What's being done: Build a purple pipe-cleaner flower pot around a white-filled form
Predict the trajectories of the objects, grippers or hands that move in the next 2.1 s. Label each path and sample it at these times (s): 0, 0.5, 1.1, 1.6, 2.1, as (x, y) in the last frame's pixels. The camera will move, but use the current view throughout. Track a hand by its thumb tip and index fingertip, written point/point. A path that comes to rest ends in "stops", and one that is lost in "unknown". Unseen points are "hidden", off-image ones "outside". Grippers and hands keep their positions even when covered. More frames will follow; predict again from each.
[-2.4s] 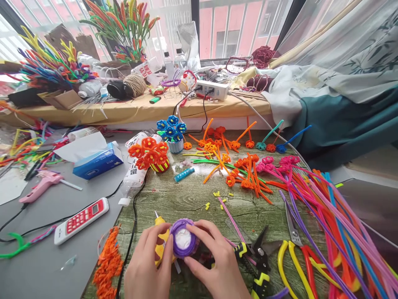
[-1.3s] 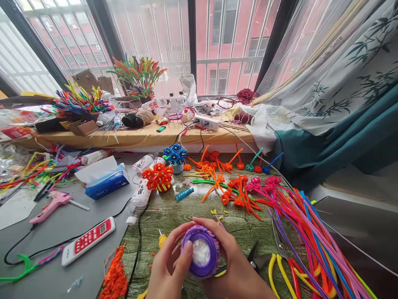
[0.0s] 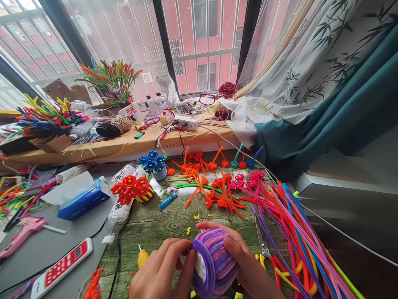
purple pipe-cleaner pot with white filling: (215, 262) (203, 250) (206, 244) (191, 253) (205, 241)
coiled purple pipe cleaner: (207, 264) (178, 257) (158, 253) (150, 237) (150, 237)
right hand: (222, 237)/(201, 228) (213, 227)/(195, 225) (211, 221)/(197, 223) (199, 229)/(188, 231) (191, 256)/(200, 226)

